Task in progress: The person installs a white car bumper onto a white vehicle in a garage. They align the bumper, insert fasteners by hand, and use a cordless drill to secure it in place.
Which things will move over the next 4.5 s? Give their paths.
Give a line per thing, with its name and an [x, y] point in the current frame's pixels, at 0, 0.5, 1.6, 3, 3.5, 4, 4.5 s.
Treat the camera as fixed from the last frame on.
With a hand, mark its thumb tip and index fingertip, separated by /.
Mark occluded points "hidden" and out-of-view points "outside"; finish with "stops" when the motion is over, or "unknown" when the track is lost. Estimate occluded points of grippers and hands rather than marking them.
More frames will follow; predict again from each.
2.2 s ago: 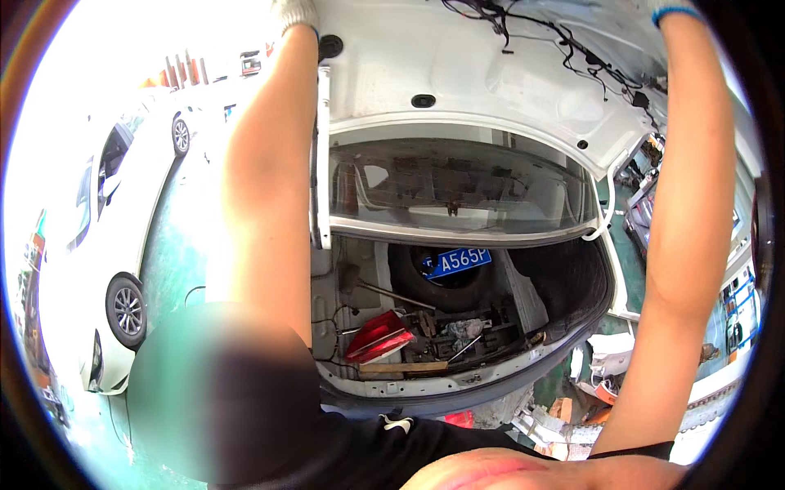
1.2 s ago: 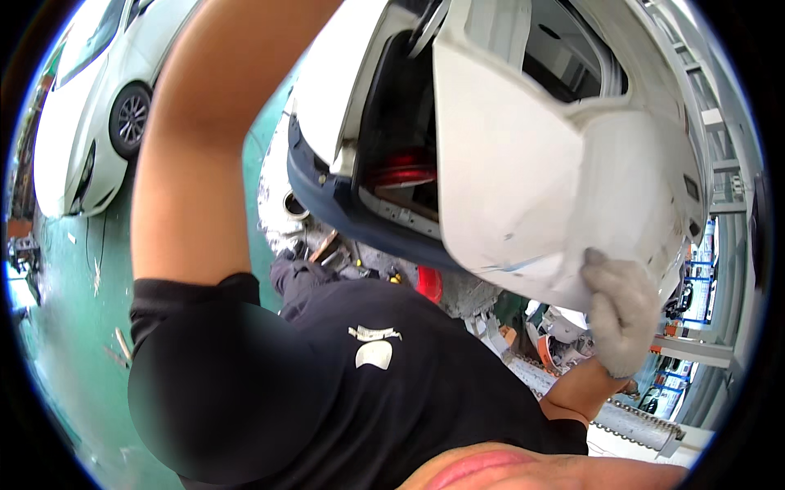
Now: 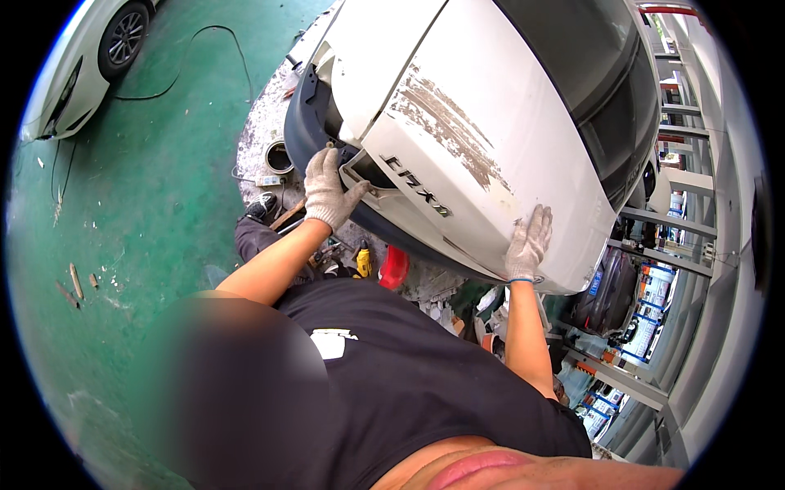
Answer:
white car trunk lid: [491, 171] [470, 184] [467, 181] [478, 174] [478, 183] [394, 170] [394, 170]
dark gray rear bumper: [380, 227] [305, 134] [303, 129] [349, 203] [353, 201] [367, 206] [324, 198]
left hand: [362, 185]/[336, 148] [362, 197]/[333, 149] [359, 189]/[338, 143] [340, 154]/[340, 148] [335, 175]/[347, 142] [335, 162]/[342, 146] [348, 137]/[352, 124]
right hand: [520, 223]/[540, 207] [562, 228]/[570, 217] [553, 232]/[564, 220] [550, 235]/[559, 226] [551, 247]/[558, 239] unknown

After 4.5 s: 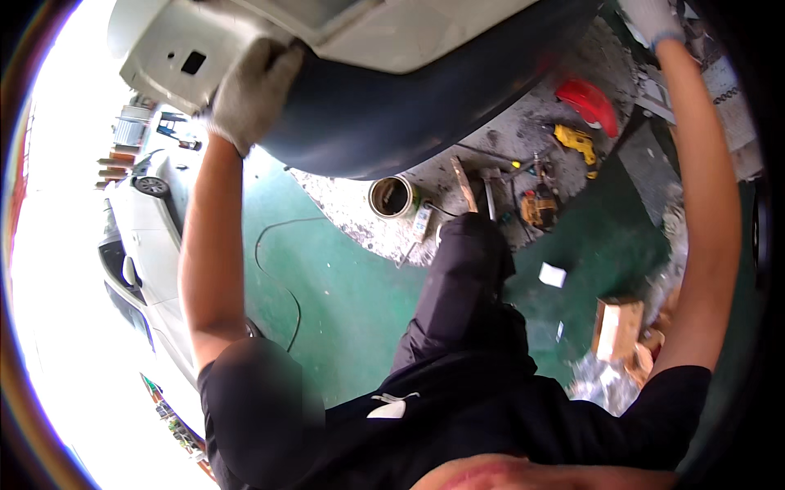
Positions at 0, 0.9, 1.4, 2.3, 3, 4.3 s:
dark gray rear bumper: [405, 110] [422, 127] [356, 157] [323, 141] [329, 150] [321, 143]
left hand: [293, 55]/[285, 54] [305, 74]/[286, 42] [326, 97]/[324, 34] [297, 107]/[263, 79] [303, 96]/[260, 79] [281, 110]/[253, 91]
right hand: outside [522, 355]/[521, 357] [479, 129]/[482, 107] [389, 45]/[376, 10] [378, 54]/[362, 20] [395, 44]/[372, 14]

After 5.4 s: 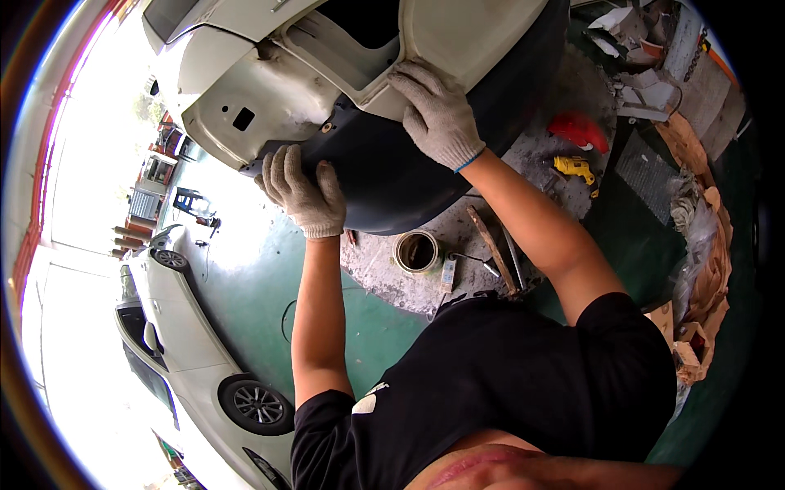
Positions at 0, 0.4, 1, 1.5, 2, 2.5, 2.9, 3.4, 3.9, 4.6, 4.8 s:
dark gray rear bumper: [386, 171] [425, 163] [413, 169] [427, 177] [434, 143] [412, 152] [441, 156] [438, 163] [438, 156] [411, 157] [401, 150]
left hand: [325, 163]/[297, 146] [364, 136]/[330, 114] [323, 112]/[320, 113] [364, 111]/[327, 110] [326, 110]/[291, 115] [321, 106]/[292, 109] [348, 126]/[309, 127] [352, 129]/[314, 128] [360, 124]/[321, 121] [294, 153]/[264, 152] [196, 247]/[193, 238]
right hand: [413, 106]/[397, 79] [473, 234]/[467, 221] [586, 322]/[584, 327] [570, 331]/[569, 334] [547, 400]/[546, 401] [606, 323]/[603, 325] [509, 92]/[512, 80] [469, 76]/[471, 70] [468, 82]/[470, 75] [485, 70]/[483, 64] [489, 70]/[488, 65]

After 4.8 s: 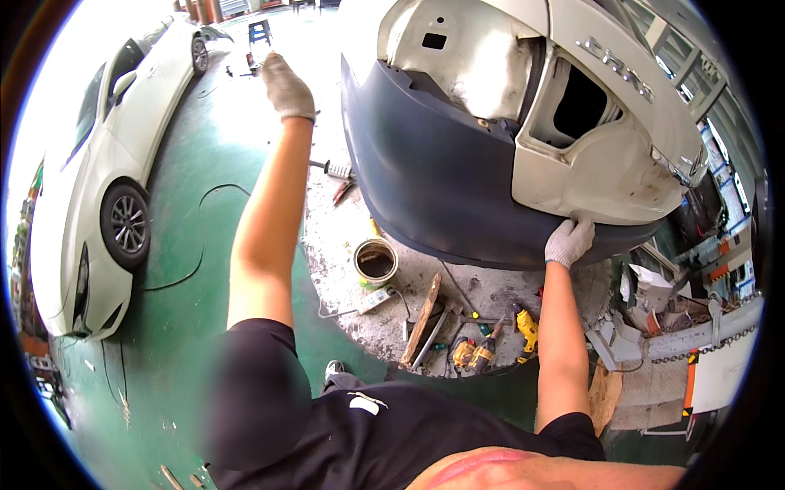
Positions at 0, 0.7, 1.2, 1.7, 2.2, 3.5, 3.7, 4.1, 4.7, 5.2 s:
dark gray rear bumper: [460, 190] [449, 186] [459, 192] [439, 211] [459, 198] [455, 190] [455, 192] [452, 189] [429, 172] [367, 119]
left hand: [271, 56]/[274, 50] [366, 32]/[366, 16] [363, 27]/[369, 19] [362, 24]/[374, 24] [357, 28]/[368, 20] [365, 91]/[367, 90] [368, 102]/[359, 92] [366, 104]/[357, 95] [356, 90]/[340, 85] [354, 75]/[354, 78]
right hand: [571, 218]/[573, 214] [571, 223]/[575, 222] [573, 214]/[575, 213] [593, 227]/[597, 224] [584, 221]/[587, 219] [592, 229]/[600, 224] [593, 229]/[599, 224] [593, 233]/[599, 228] [355, 186]/[350, 176] [331, 102]/[334, 102]

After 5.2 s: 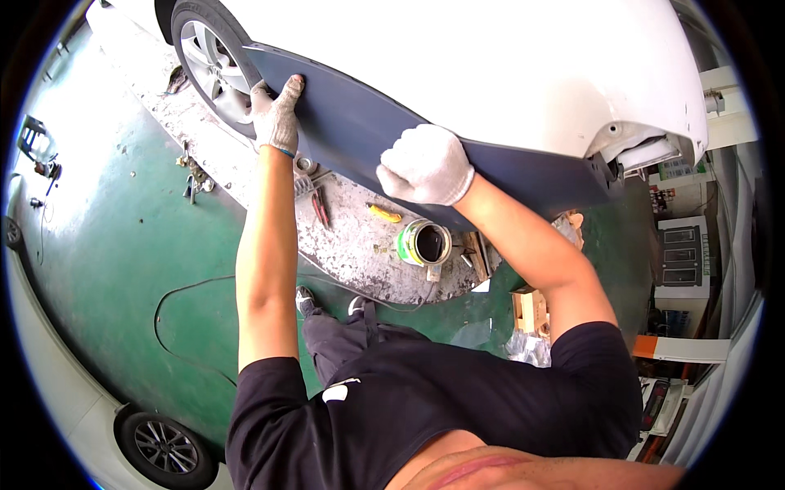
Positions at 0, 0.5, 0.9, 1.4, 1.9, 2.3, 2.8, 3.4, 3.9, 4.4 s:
dark gray rear bumper: [374, 135] [373, 134] [427, 172] [423, 166] [438, 186] [430, 173] [398, 147] [347, 102] [356, 100] [353, 96]
left hand: [299, 77]/[277, 76] [279, 63]/[271, 64] [269, 63]/[264, 62] [259, 62]/[257, 63] [279, 87]/[266, 76] [275, 85]/[247, 68] [314, 97]/[295, 87] [325, 138]/[319, 121] [320, 124]/[343, 98] [313, 111]/[337, 97]
right hand: [386, 169]/[397, 168] [388, 181]/[401, 181] [360, 229]/[375, 222] [354, 212]/[373, 207] [486, 229]/[481, 226] [510, 217]/[509, 209] [416, 221]/[410, 218] [372, 121]/[367, 112] [364, 134]/[360, 132] [360, 127]/[358, 133]

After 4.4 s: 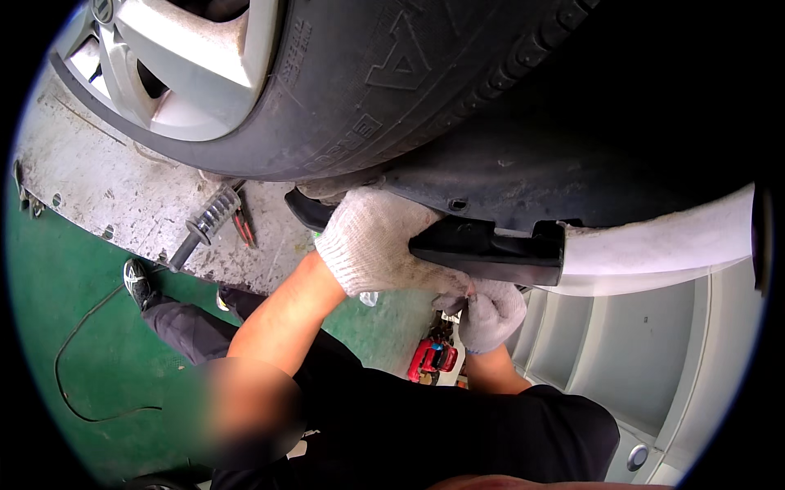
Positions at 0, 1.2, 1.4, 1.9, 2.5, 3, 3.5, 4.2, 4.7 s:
dark gray rear bumper: [485, 251] [500, 250] [499, 253] [515, 253] [460, 241] [466, 241] [464, 240] [443, 241] [450, 242]
left hand: [460, 289]/[450, 223] [466, 300]/[496, 221] [457, 294]/[486, 220] [478, 285]/[481, 223] [410, 272]/[403, 205] [405, 276]/[389, 208] [394, 274]/[388, 207] [335, 257]/[333, 202] [344, 252]/[337, 187]
right hand: [475, 287]/[462, 282] [467, 289]/[456, 278] [463, 286]/[451, 284] [458, 290]/[442, 273] stops

